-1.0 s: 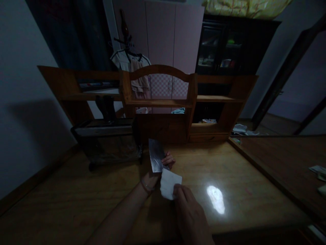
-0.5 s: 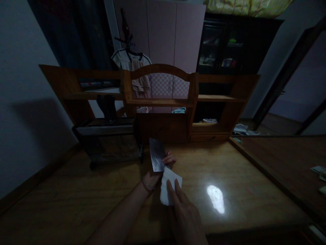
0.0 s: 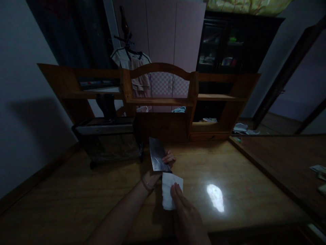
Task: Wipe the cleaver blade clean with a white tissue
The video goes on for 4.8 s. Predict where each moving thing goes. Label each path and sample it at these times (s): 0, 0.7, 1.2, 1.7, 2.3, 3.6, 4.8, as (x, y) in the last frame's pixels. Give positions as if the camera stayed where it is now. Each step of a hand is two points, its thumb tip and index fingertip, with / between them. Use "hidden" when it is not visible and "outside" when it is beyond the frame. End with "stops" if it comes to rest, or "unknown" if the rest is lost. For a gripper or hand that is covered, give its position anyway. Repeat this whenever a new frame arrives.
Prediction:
white tissue: (171, 189) (176, 169) (169, 177) (172, 190) (174, 198) (169, 180) (176, 204)
right hand: (184, 213)/(170, 185) (187, 183)/(177, 167) (182, 198)/(166, 176) (189, 218)/(171, 191) (190, 227)/(171, 196) (180, 206)/(168, 182) (187, 227)/(175, 207)

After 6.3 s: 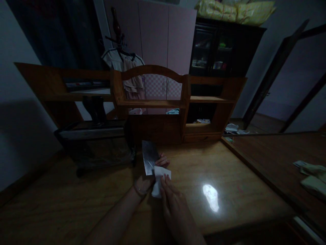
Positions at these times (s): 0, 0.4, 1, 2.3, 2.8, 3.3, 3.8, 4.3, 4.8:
white tissue: (161, 180) (162, 185) (164, 192) (172, 212) (161, 182) (162, 177) (167, 193) (173, 200) (164, 193)
left hand: (159, 156)/(155, 157) (157, 152)/(160, 153) (156, 150)/(161, 148) (161, 157)/(156, 159) unknown
right hand: (165, 195)/(160, 178) (167, 201)/(160, 184) (169, 209)/(163, 191) (178, 220)/(168, 206) (165, 193)/(160, 180) (169, 195)/(160, 176) (177, 215)/(167, 193) (184, 223)/(172, 200) (176, 216)/(164, 194)

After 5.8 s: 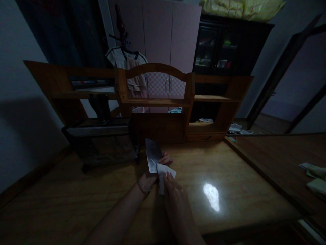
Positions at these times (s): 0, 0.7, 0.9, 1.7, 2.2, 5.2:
steel cleaver with black handle: (153, 158) (153, 159) (154, 159) (154, 160) (154, 160) (179, 162)
white tissue: (165, 174) (166, 182) (167, 185) (191, 186) (195, 187) (177, 184)
left hand: (164, 154)/(160, 156) (166, 155)/(161, 157) (165, 155)/(160, 156) (165, 155)/(161, 156) (165, 156)/(160, 156) (178, 154)/(176, 161)
right hand: (172, 189)/(161, 174) (172, 200)/(164, 183) (174, 204)/(167, 189) (198, 188)/(194, 186) (194, 195)/(195, 181) (184, 206)/(172, 184)

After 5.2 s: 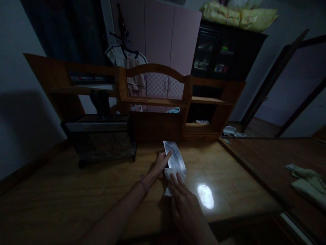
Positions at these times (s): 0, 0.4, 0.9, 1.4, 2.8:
white tissue: (173, 179) (175, 194) (182, 208) (193, 197) (177, 192)
right hand: (179, 199)/(168, 178) (184, 219)/(169, 194) (194, 229)/(177, 212) (205, 218)/(193, 198) (186, 219)/(173, 194)

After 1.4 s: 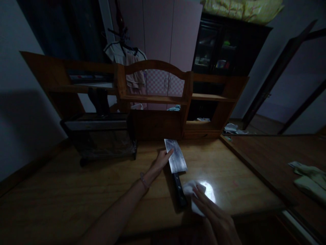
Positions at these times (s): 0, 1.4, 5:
steel cleaver with black handle: hidden (177, 159) (154, 161)
white tissue: (194, 195) (177, 190) (164, 193)
right hand: (206, 216)/(194, 196) (186, 217)/(173, 192) (175, 217)/(159, 198)

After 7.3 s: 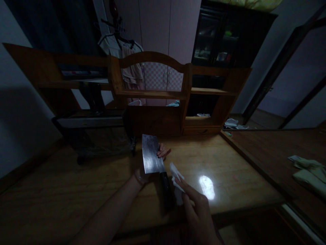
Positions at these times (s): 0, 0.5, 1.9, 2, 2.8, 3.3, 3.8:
white tissue: (177, 180) (169, 172) (169, 174) (176, 175) (168, 175) (165, 169) (170, 177)
right hand: (185, 195)/(176, 181) (174, 192)/(166, 176) (177, 186)/(170, 173) (184, 182)/(177, 168) (175, 194)/(165, 176) (172, 188)/(164, 170) (176, 199)/(166, 179)

